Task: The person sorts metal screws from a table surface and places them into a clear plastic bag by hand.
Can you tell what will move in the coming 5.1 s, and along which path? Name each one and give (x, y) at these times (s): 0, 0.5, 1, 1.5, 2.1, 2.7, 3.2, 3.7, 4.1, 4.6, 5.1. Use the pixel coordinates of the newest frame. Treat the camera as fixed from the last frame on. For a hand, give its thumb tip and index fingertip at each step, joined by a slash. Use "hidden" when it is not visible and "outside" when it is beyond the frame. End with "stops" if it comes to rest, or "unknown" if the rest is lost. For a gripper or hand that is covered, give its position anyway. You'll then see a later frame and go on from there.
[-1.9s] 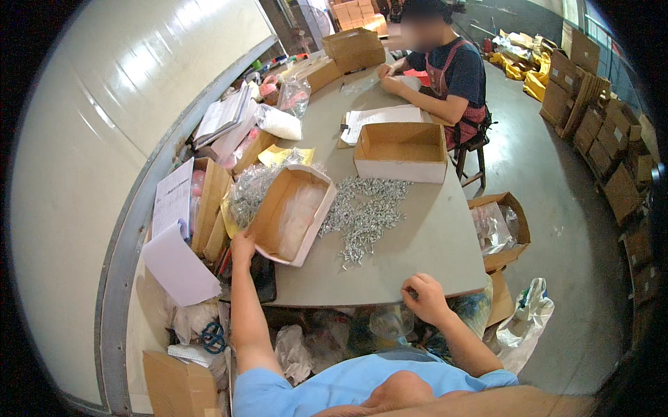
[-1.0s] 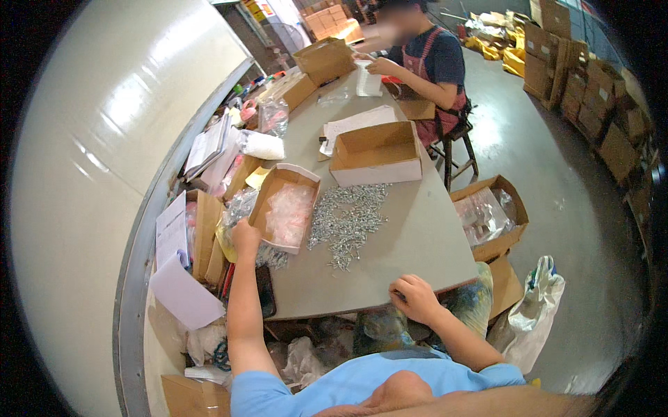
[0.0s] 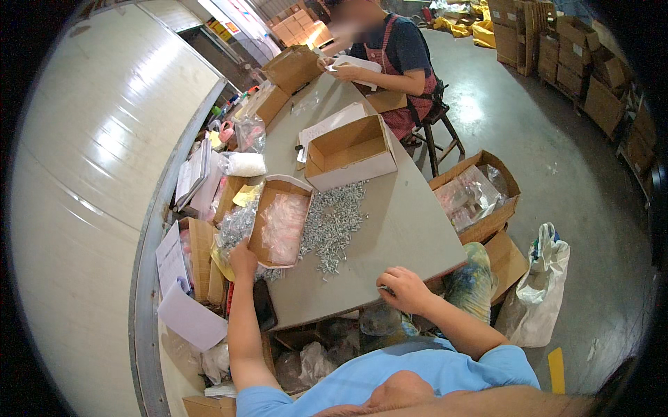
cardboard box of small plastic bags: (280, 222) (286, 226) (271, 218) (281, 221) (292, 224) (302, 224) (256, 244) (272, 241) stops
empty white cardboard box: (351, 152) (351, 152) (351, 152) (351, 152) (351, 152) (351, 152) (351, 152) (351, 152) (351, 152) (351, 135) (341, 145)
left hand: (247, 248)/(248, 238) (250, 255)/(251, 243) (239, 239)/(238, 238) (249, 242)/(250, 234) (257, 251)/(261, 241) (264, 252)/(266, 244) (234, 276)/(234, 269) (244, 259)/(240, 253) (336, 206)/(325, 194) (338, 200)/(336, 187) (349, 250)/(335, 221)
right hand: (383, 292)/(382, 286) (383, 291)/(382, 285) (384, 292)/(383, 284) (384, 292)/(383, 285) (384, 291)/(382, 283) (385, 292)/(383, 282) (361, 272)/(362, 269) (379, 259)/(379, 257) (414, 169)/(409, 153) (395, 146)/(395, 135) (366, 181)/(364, 170)

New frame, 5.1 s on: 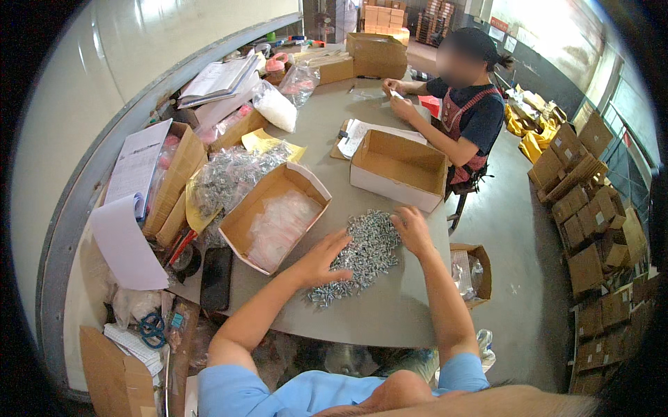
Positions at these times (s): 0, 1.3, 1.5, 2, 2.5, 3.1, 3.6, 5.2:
left hand: (348, 275)/(349, 237) (353, 321)/(354, 280) (347, 333)/(352, 292) (349, 322)/(351, 288) (346, 338)/(355, 315) (347, 338)/(347, 316) (348, 333)/(343, 315) (344, 331)/(341, 318)
right hand: (398, 218)/(402, 206) (366, 290)/(380, 263) (386, 289)/(398, 266) (369, 313)/(370, 308) (369, 312)/(370, 307) (364, 308)/(366, 301) (364, 307)/(364, 299) (440, 295)/(442, 291)

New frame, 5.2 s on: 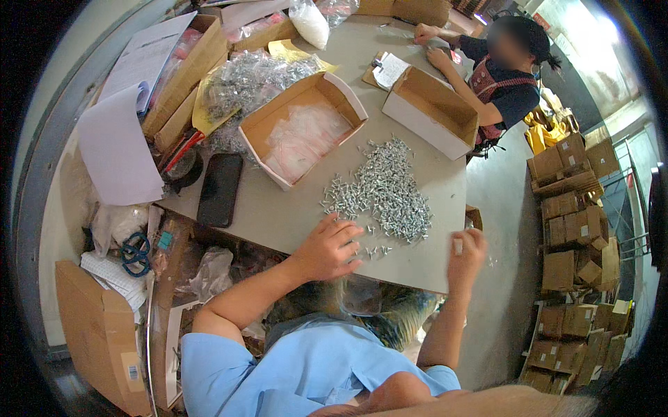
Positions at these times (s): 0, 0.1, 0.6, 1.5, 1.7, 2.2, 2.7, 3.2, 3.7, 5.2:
left hand: (355, 262)/(354, 247) (353, 259)/(351, 246) (349, 254)/(348, 245) (351, 253)/(355, 232) (363, 262)/(369, 229) (363, 255)/(364, 216) (362, 252)/(362, 215) (361, 251)/(359, 214) (361, 265)/(369, 225) (370, 248)/(375, 200)
right hand: (453, 241)/(455, 238) (392, 253)/(393, 247) (374, 254)/(374, 248) (412, 265)/(414, 261) (472, 245)/(477, 237) (377, 218)/(374, 212) (431, 224)/(435, 217) (387, 225)/(387, 221) (441, 234)/(451, 216) (379, 225)/(386, 194)

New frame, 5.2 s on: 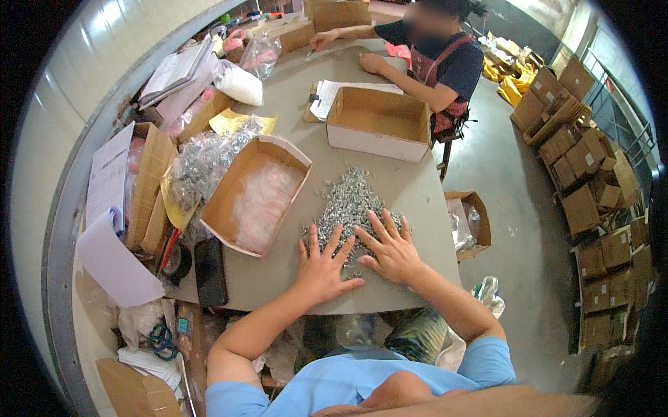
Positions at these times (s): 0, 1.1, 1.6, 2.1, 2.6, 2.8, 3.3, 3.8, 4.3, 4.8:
left hand: (361, 282)/(350, 236) (376, 280)/(367, 238) (330, 251)/(323, 230) (321, 235)/(317, 232) (322, 235)/(319, 232) (320, 235)/(318, 232) (317, 219)/(315, 214) (452, 223)/(452, 213) (261, 203)/(256, 201) (250, 199)/(248, 198)
right hand: (360, 259)/(358, 227) (402, 261)/(400, 246) (408, 256)/(405, 248) (404, 256)/(405, 252) stops

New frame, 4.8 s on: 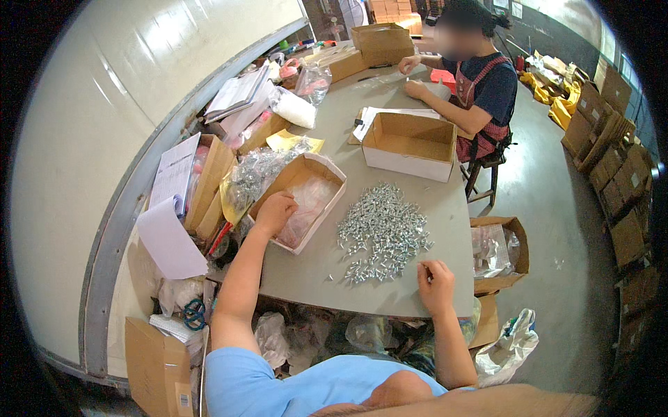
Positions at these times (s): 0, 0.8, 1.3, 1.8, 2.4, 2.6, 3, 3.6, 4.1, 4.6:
small clear plastic bag: hidden (326, 255) (334, 278) (337, 286) (336, 294) (334, 291) (338, 290) (337, 288) (331, 290) (343, 294)
left hand: (295, 206)/(293, 205) (321, 251)/(322, 251) (339, 280)/(335, 283) (350, 287)/(338, 284) (350, 293)/(340, 286) (349, 289)/(340, 283) (352, 288)/(344, 282) (348, 286)/(338, 284) (344, 287)/(334, 285) (353, 293)/(345, 289)
right hand: (419, 267)/(421, 265) (364, 289)/(367, 255) (383, 293)/(397, 258) (386, 296)/(399, 267) (387, 294)/(400, 269) (390, 293)/(402, 270) (391, 290)/(402, 270) (520, 211)/(533, 202) (466, 231)/(482, 196) (367, 322)/(356, 299)

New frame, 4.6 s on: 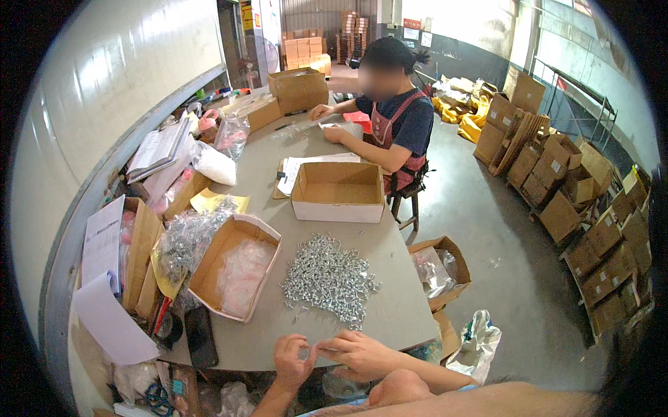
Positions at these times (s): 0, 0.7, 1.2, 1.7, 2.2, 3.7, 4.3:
small clear plastic bag: (305, 352) hidden hidden (293, 394) (352, 378) (362, 384) (363, 386)
left hand: (314, 349)/(306, 347) (316, 362)/(313, 354) (318, 378)/(317, 371) (309, 394)/(297, 392) (357, 391)/(354, 385) (374, 389)/(368, 386) (374, 392)/(372, 387)
right hand: (340, 372)/(321, 355) (328, 384)/(312, 366) (330, 404)/(318, 388) (345, 365)/(346, 337) (307, 334)/(307, 303) (351, 342)/(352, 338) (334, 331)/(342, 324)

